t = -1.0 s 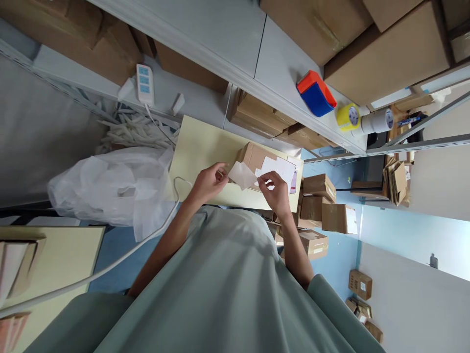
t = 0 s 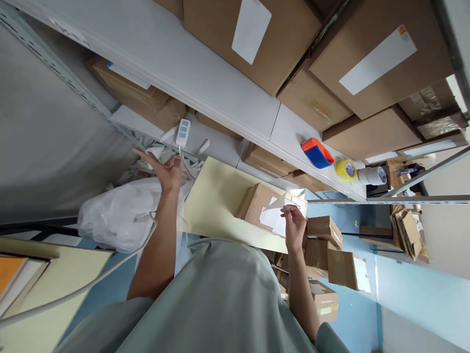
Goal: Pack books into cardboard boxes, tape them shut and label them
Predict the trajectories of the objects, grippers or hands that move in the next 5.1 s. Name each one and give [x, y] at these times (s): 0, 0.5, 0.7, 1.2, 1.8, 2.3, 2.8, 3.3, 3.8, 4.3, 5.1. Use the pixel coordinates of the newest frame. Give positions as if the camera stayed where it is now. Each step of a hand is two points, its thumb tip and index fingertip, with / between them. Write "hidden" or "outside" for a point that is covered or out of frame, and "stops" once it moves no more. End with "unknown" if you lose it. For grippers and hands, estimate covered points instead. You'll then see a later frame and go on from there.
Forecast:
white adhesive label: [276, 204] [284, 208] [292, 214] [303, 218] [300, 222] [285, 224] [275, 215] [275, 216] [276, 216] [278, 215] [278, 211]
left hand: [183, 154]/[151, 142] [268, 199]/[258, 187] [290, 215]/[278, 207] [300, 220]/[289, 219] [297, 221]/[286, 218] [279, 221]/[266, 220] [265, 208]/[262, 210] [265, 208]/[262, 211] [267, 209]/[263, 207] [275, 223]/[272, 206] [267, 222]/[265, 204]
right hand: [286, 206]/[283, 211] [294, 212]/[290, 214] [297, 219]/[293, 221] [297, 232]/[293, 229] [308, 225]/[300, 228] [297, 227]/[291, 231] [285, 215]/[282, 218] [285, 217]/[283, 219] [287, 218]/[284, 217] [279, 222]/[284, 210] [274, 220]/[277, 206]

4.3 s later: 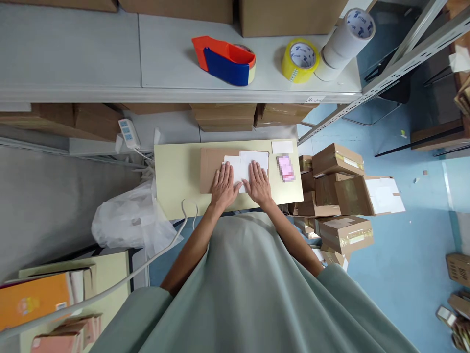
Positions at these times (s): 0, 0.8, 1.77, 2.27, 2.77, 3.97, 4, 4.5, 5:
white adhesive label: [239, 174] [237, 169] [241, 169] [238, 177] [248, 208] hidden hidden hidden hidden
small cardboard box with white labels: [234, 171] [234, 171] [234, 171] [233, 170] [244, 197] [306, 256] [307, 258] [331, 265] [333, 253]
left hand: [240, 182]/[231, 166] [233, 185]/[223, 168] [236, 181]/[221, 168] [222, 183]/[195, 176] [233, 231]/[222, 219] [314, 270]/[309, 270] [314, 270]/[309, 270] [348, 299]/[340, 291] [343, 287]/[336, 281]
right hand: [244, 180]/[248, 164] [234, 181]/[237, 164] [244, 180]/[247, 163] [261, 185]/[265, 179] [274, 218]/[267, 212] [358, 288]/[343, 285] [359, 288]/[345, 285] [375, 276]/[369, 276] [356, 265]/[348, 263]

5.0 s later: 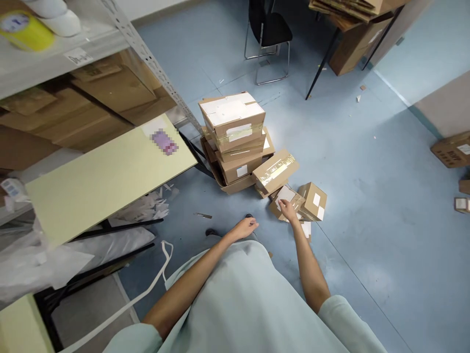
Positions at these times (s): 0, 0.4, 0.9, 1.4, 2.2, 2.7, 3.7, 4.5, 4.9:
left hand: [261, 224]/[259, 224] [234, 224]/[235, 223] [149, 258]/[159, 246] outside outside outside unknown
right hand: [277, 198]/[276, 201] [242, 210]/[245, 212] [166, 240]/[175, 234] [51, 350]/[82, 318] outside outside outside outside outside

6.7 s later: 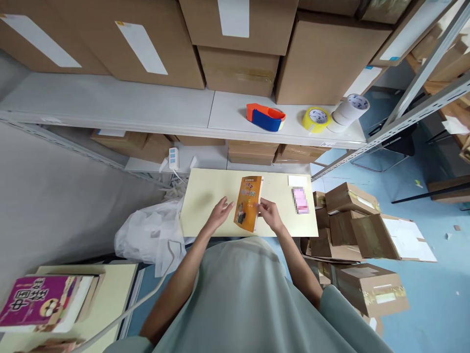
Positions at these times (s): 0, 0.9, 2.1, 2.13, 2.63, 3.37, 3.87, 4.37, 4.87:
orange book: hidden [236, 203] [235, 200] [235, 203] [234, 201] [260, 198] [224, 202] [203, 204] [227, 197]
left hand: [237, 202]/[232, 198] [219, 203]/[219, 201] [217, 200]/[214, 208] [217, 199]/[213, 209] [204, 197]/[214, 205] [248, 221]/[255, 210] [214, 201]/[216, 195] [212, 208]/[214, 203] [208, 200]/[207, 195]

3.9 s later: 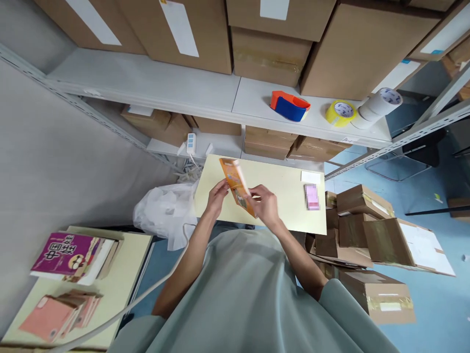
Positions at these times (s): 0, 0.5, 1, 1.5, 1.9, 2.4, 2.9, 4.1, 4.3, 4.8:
orange book: [238, 186] [219, 185] [241, 182] [233, 206] [228, 190] [219, 175] stops
white foam wrapping sheet: hidden hidden hidden hidden hidden hidden [180, 217] [181, 222] [185, 217] [219, 224]
left hand: [230, 183]/[231, 179] [227, 189]/[229, 186] [225, 181]/[223, 178] [221, 204]/[219, 204] [213, 192]/[214, 186] [177, 196]/[171, 188] [147, 206]/[151, 206] [166, 214]/[175, 212] [171, 215]/[170, 206] [191, 205]/[187, 189]
right hand: [243, 193]/[243, 194] [223, 205]/[223, 207] [258, 179]/[259, 183] [244, 201]/[247, 207] [234, 185]/[237, 190] [218, 195]/[224, 196] [201, 204]/[210, 205] [180, 222]/[178, 219] [175, 204]/[184, 217] [204, 219]/[206, 220]

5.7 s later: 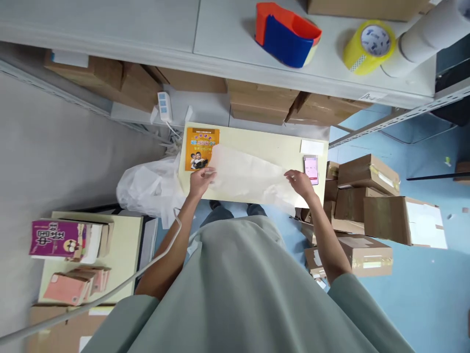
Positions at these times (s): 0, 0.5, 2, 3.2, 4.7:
orange book: [201, 149] [201, 149] [201, 149] hidden [262, 173]
white foam wrapping sheet: [251, 177] [248, 173] [248, 167] [245, 164] [245, 164]
left hand: [218, 172]/[215, 170] [214, 174]/[215, 168] [245, 172]/[240, 157] unknown
right hand: [290, 178]/[283, 176] [283, 163]/[280, 161] [247, 171]/[252, 159] [212, 174]/[215, 162] [276, 182]/[275, 182]

